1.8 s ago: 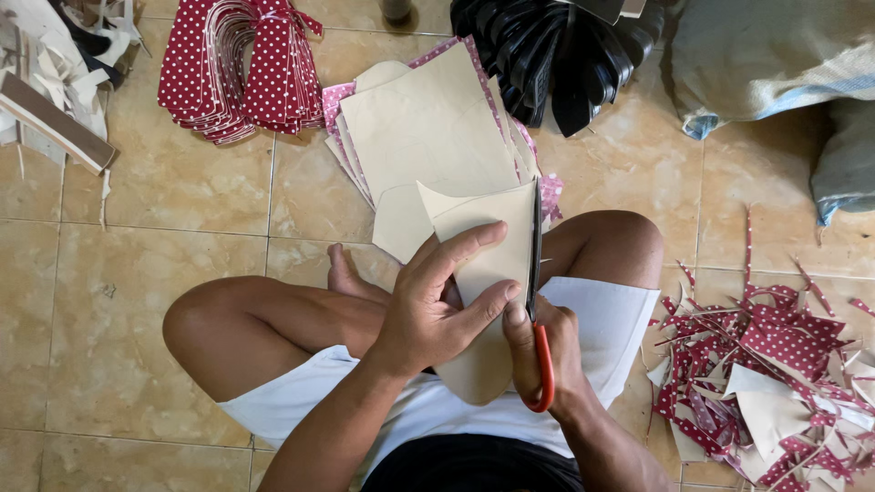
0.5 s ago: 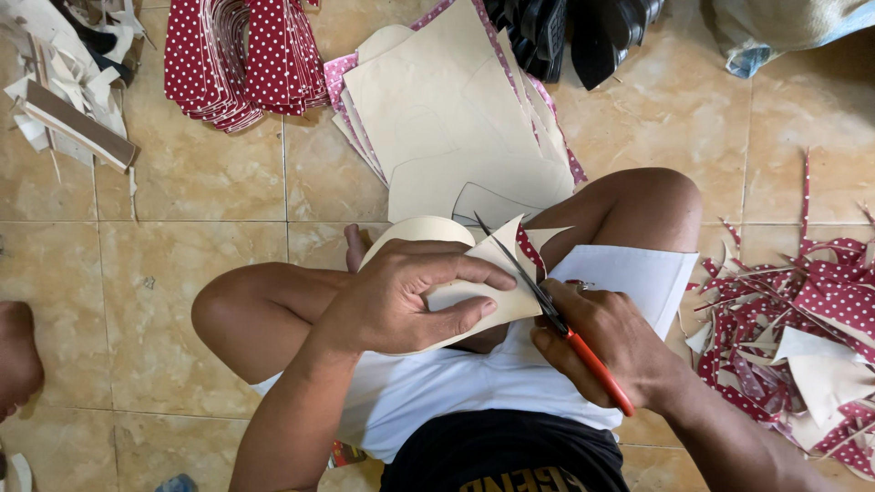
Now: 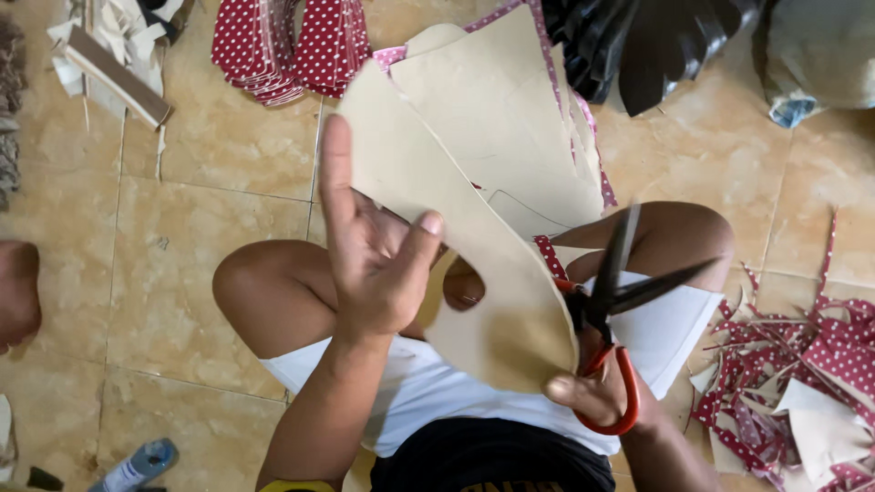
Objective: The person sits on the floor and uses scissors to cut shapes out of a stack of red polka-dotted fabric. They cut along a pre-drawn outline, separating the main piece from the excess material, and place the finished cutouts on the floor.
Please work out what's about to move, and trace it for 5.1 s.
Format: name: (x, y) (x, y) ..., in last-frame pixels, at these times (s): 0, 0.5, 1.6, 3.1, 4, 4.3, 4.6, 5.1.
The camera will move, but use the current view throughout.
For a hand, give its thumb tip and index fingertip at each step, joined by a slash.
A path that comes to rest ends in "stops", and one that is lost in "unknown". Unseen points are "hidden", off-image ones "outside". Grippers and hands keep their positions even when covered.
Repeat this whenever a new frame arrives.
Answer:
red-handled scissors: (596, 312) (559, 246) (619, 342) (556, 321) (567, 343) (551, 351) stops
U-shaped polka-dot fabric cutout: (472, 232) (315, 234) (249, 159) stops
U-shaped polka-dot fabric cutout: (530, 212) (530, 212) (530, 212) (433, 223) (443, 204) (452, 203) (457, 189) (476, 190)
left hand: (433, 224)/(341, 128) (339, 287)/(318, 228) (515, 275)/(463, 242) (524, 252)/(430, 168) (468, 225)/(456, 182) (490, 275)/(497, 191) (487, 284)/(501, 192) (505, 273)/(508, 189)
right hand: (539, 376)/(544, 289) (548, 287)/(510, 266) (590, 355)/(593, 362) (529, 334)/(527, 309) (541, 347)/(547, 380) (536, 368)/(528, 340) (533, 374)/(540, 366) (528, 368)/(529, 357)

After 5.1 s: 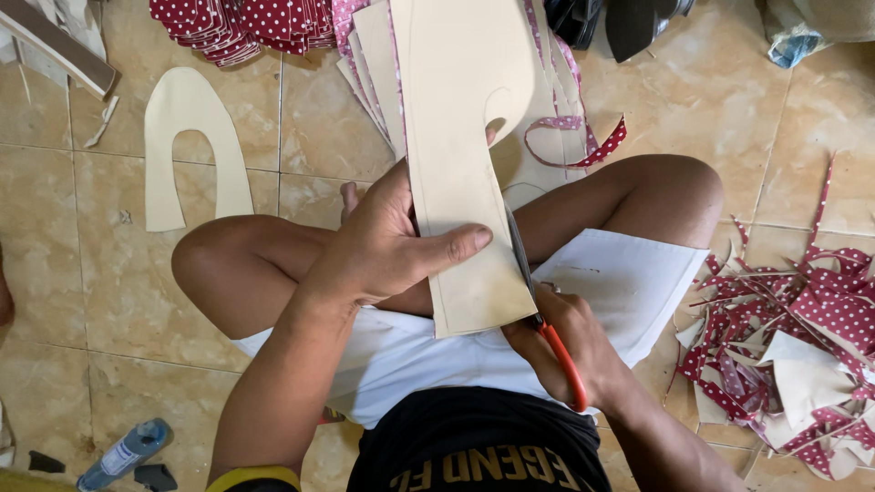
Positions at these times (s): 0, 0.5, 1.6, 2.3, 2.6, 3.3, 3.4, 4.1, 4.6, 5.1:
red-handled scissors: (533, 307) (532, 308) (517, 245) (532, 244) (533, 286) (507, 282) (509, 281) (509, 261) (515, 256) (509, 241)
U-shaped polka-dot fabric cutout: (451, 137) (452, 152) (465, 188) (479, 198) (473, 205) (476, 290) (479, 297) (486, 297) (490, 290) (489, 271)
left hand: (485, 234)/(486, 136) (470, 206)/(483, 158) (479, 252)/(479, 227) (481, 245)/(479, 201) (483, 266)/(481, 209) (461, 276)/(496, 188) (464, 279)/(502, 192) (471, 254)/(485, 167) (487, 278)/(488, 175) (484, 245)/(463, 156)
right hand: (515, 327)/(517, 315) (521, 338)/(520, 336) (505, 351)/(506, 327) (522, 333)/(521, 330) (503, 314)/(499, 320) (537, 366)/(527, 352) (534, 367)/(526, 357) (530, 345)/(522, 344) (526, 325)/(518, 325) (508, 305)/(498, 308)

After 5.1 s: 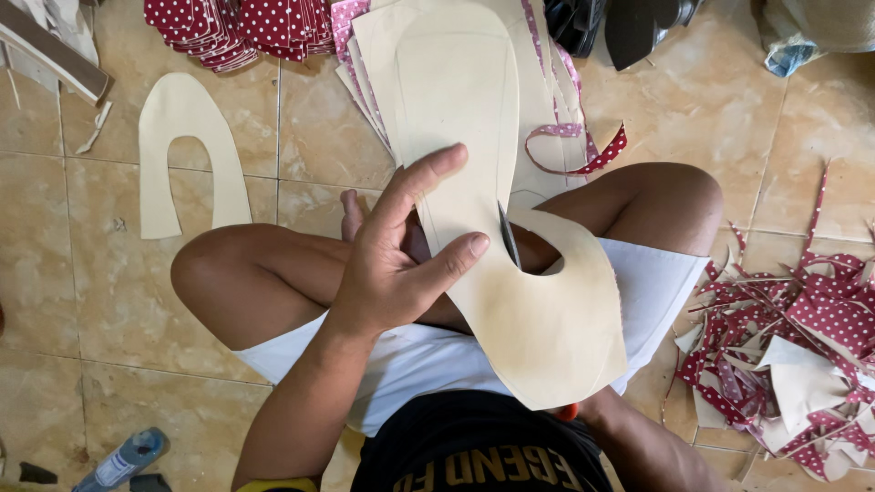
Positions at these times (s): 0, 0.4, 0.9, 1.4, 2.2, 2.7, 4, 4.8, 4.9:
red-handled scissors: (510, 246) (526, 236) (548, 224) (536, 227) (555, 321) (555, 304) (550, 286) (527, 298) (528, 301)
U-shaped polka-dot fabric cutout: (492, 280) (504, 278) (515, 289) (513, 297) (474, 229) (480, 271) (453, 180) (441, 171) (430, 146)
left hand: (486, 255)/(464, 166) (500, 273)/(470, 184) (514, 263)/(487, 174) (516, 258)/(496, 176) (477, 276)/(490, 241) (483, 309)/(499, 277) (486, 223)/(479, 181) (468, 227)/(429, 120) (478, 223)/(429, 112)
right hand: (510, 311)/(500, 314) (534, 301)/(521, 306) (534, 298)/(520, 305) (520, 304)/(507, 316) (542, 343)/(534, 309) (546, 339)/(553, 326) (508, 298)/(499, 301) (509, 314)/(524, 330) (504, 313)/(512, 320)

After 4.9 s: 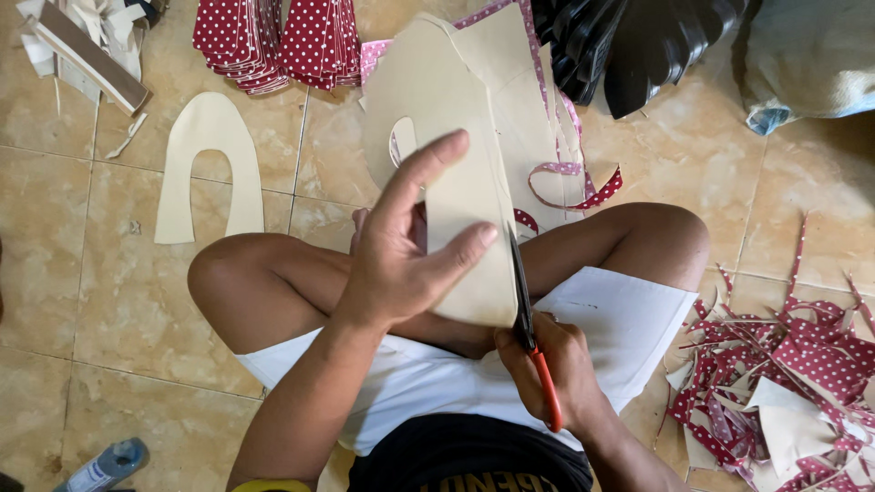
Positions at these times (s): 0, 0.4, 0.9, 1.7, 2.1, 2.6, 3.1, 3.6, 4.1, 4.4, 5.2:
red-handled scissors: (526, 325) (533, 318) (536, 309) (562, 294) (565, 295) (569, 315) (558, 321) (562, 330) (550, 323) (540, 324) (544, 317)
U-shaped polka-dot fabric cutout: (458, 171) (465, 167) (476, 177) (484, 183) (486, 204) (447, 202) (486, 250) (482, 246) (473, 233) (458, 198) (486, 228)
left hand: (492, 239)/(461, 143) (494, 239)/(474, 167) (506, 247)/(483, 168) (509, 261)/(508, 204) (515, 284)/(516, 223) (458, 241)/(464, 202) (497, 295)/(509, 271) (477, 298)/(494, 270) (493, 285)/(494, 239) (492, 269)/(488, 226) (505, 275)/(494, 203)
right hand: (504, 335)/(510, 343) (507, 336)/(514, 337) (515, 331)/(514, 333) (539, 307)/(536, 293) (542, 304)/(542, 323) (553, 322)/(555, 353) (542, 344)/(537, 312) (558, 359)/(564, 359) (540, 351)/(545, 339) (532, 348)/(539, 341) (544, 343)/(538, 340)

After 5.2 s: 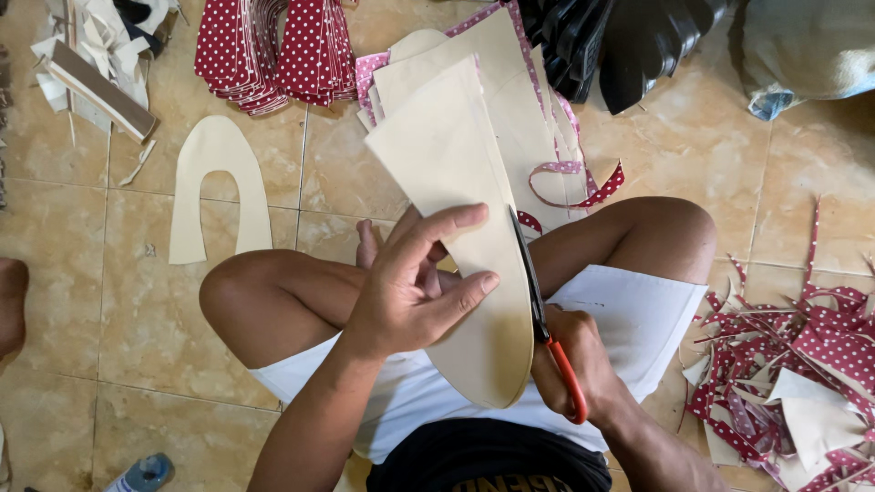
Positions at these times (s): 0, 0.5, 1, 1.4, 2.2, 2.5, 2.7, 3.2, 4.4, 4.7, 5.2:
red-handled scissors: (539, 317) (542, 310) (546, 306) (587, 282) (609, 274) (621, 263) (605, 278) (603, 297) (566, 298) (571, 311) (570, 338)
U-shaped polka-dot fabric cutout: (468, 232) (496, 255) (507, 271) (454, 278) outside (50, 234) (89, 170) (158, 117) (114, 197) (171, 186) (224, 157)
left hand: (491, 278)/(474, 207) (505, 275)/(489, 207) (514, 288)/(499, 222) (479, 399)/(452, 265) outside (10, 189)/(25, 182) (60, 128)/(75, 119) (121, 83)/(140, 89) (253, 199)/(192, 199) (299, 199)/(287, 205) (436, 192)/(369, 173)
right hand: (540, 343)/(534, 340) (511, 323)/(515, 322) (509, 317)/(519, 317) (535, 300)/(525, 296) (560, 284)/(558, 287) (569, 285)/(568, 287) (573, 285)/(573, 287) (569, 299)/(571, 301) (541, 317)/(546, 315) (556, 337)/(559, 320) (545, 354)/(546, 340)

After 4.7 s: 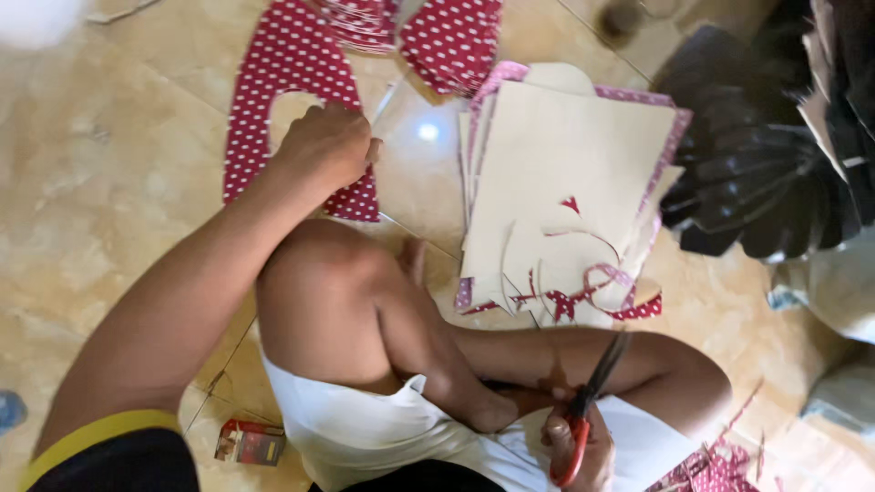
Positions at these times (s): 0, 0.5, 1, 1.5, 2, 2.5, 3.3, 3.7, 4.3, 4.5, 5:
red-handled scissors: (582, 402) (579, 432) (606, 453) (639, 477) (619, 470) outside outside outside outside outside outside
U-shaped polka-dot fabric cutout: (294, 79) (379, 89) stops
cream-backed fabric sheet: (567, 184) (567, 184) (582, 193) (662, 222) (655, 275) (755, 335) (640, 416) outside (698, 459) (697, 458) (695, 453)
left hand: (388, 153)/(365, 147) (517, 224)/(470, 169) (518, 220)/(483, 187) (572, 271)/(552, 213) (622, 369)/(605, 319) (625, 422)/(616, 390) (552, 435)/(553, 394) outside/(518, 430) (606, 481)/(622, 433) (602, 479)/(616, 431) (598, 485)/(610, 437)
right hand: (560, 419)/(565, 402) (553, 437)/(553, 419) (590, 459)/(578, 435) (616, 484)/(605, 459) (602, 486)/(599, 474) outside outside outside outside outside outside

